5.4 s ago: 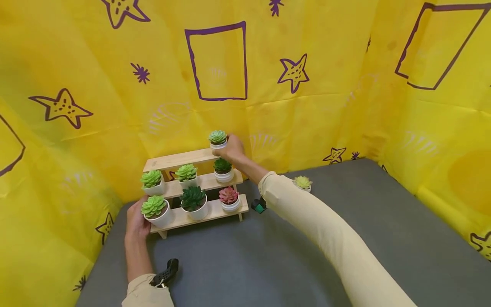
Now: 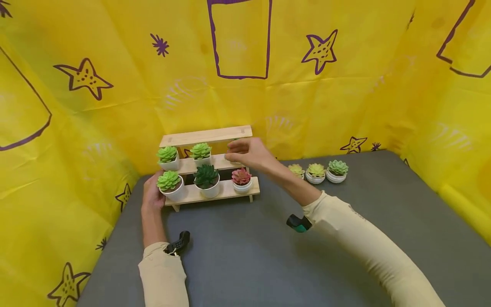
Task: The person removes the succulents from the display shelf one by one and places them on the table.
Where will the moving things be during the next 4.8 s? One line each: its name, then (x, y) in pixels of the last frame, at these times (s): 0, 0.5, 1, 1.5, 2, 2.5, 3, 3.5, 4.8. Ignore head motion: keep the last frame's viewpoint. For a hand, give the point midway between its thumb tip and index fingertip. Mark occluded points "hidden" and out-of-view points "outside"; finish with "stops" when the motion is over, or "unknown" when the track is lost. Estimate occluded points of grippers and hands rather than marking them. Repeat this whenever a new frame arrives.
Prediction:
bright green succulent in square white pot: (169, 158) (169, 158) (167, 159) (166, 160) (164, 159) (157, 146) (187, 140) (250, 150) (295, 189)
right hand: (223, 152) (172, 149) (171, 156) (169, 161) (169, 160) (164, 152) (193, 142) (257, 151) (302, 192)

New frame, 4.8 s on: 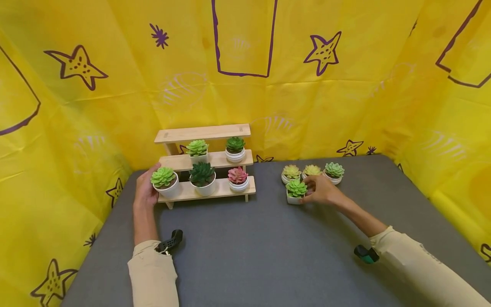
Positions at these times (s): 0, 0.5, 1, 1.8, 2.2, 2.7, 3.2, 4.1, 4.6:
light green succulent in angular white pot: (198, 151) (198, 151) (198, 151) (198, 151) (198, 151) (196, 152) (196, 152) (205, 140) (258, 151)
right hand: (299, 193) (299, 193) (302, 182) (230, 167) (206, 149) (201, 151) (199, 152) (208, 139) (260, 150)

